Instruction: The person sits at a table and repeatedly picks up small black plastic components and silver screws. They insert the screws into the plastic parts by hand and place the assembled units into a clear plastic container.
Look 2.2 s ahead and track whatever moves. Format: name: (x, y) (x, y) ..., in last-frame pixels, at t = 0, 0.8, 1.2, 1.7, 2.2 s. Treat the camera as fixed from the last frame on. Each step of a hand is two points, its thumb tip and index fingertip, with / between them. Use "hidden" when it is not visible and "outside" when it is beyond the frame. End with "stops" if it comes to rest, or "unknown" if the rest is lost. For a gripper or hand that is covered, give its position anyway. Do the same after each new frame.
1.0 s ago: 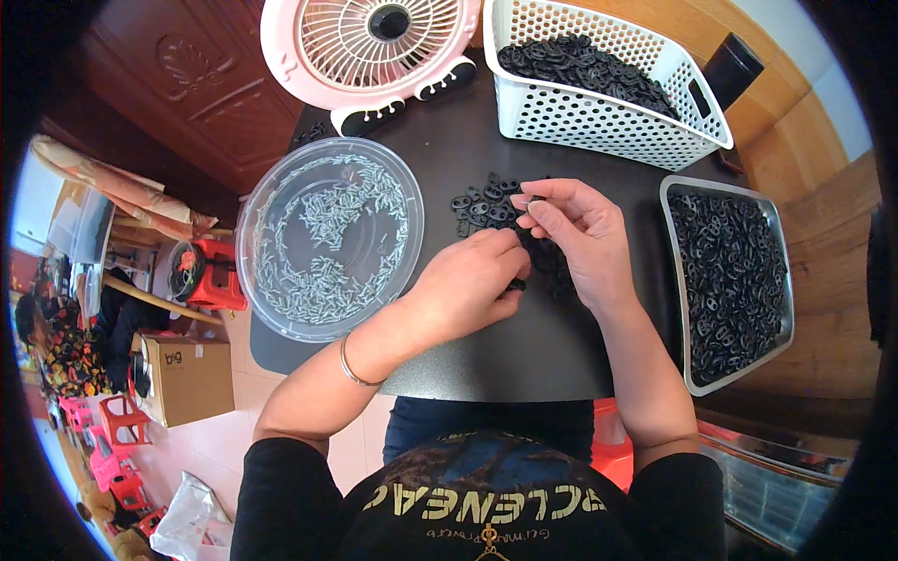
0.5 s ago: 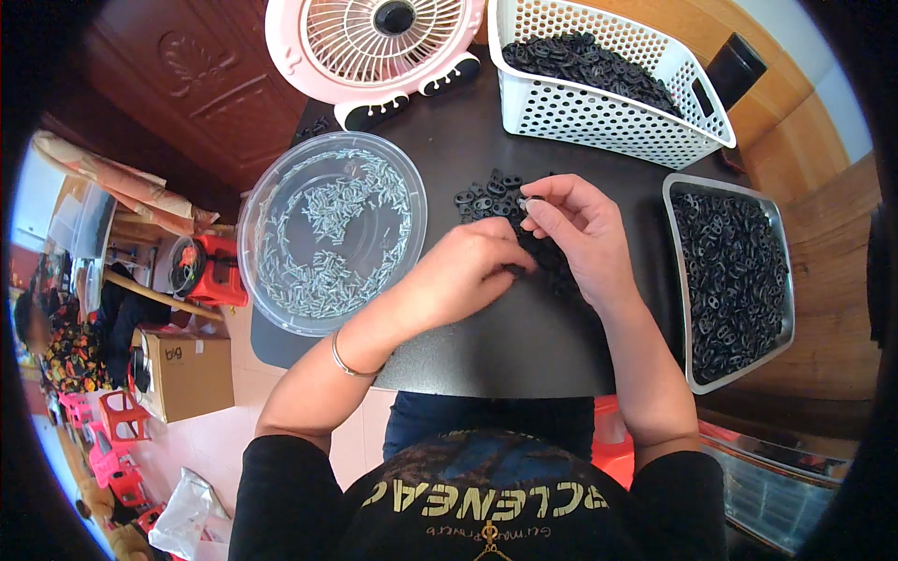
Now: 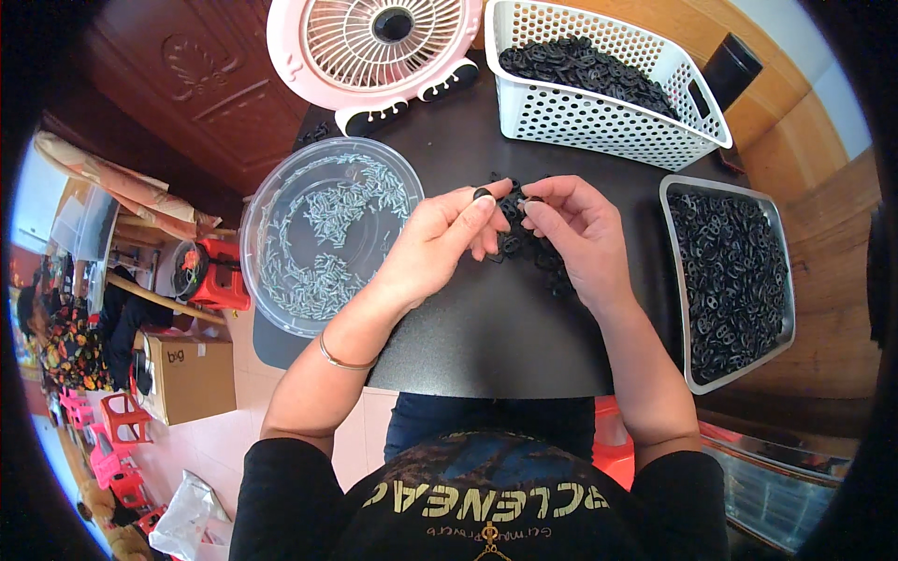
small black plastic ring piece: (483, 196) (496, 203) (502, 201) (507, 207) (510, 209)
left hand: (490, 201)/(507, 196) (491, 208)/(501, 188) (492, 209)/(496, 185) (498, 217)/(499, 194) (500, 221)/(503, 196)

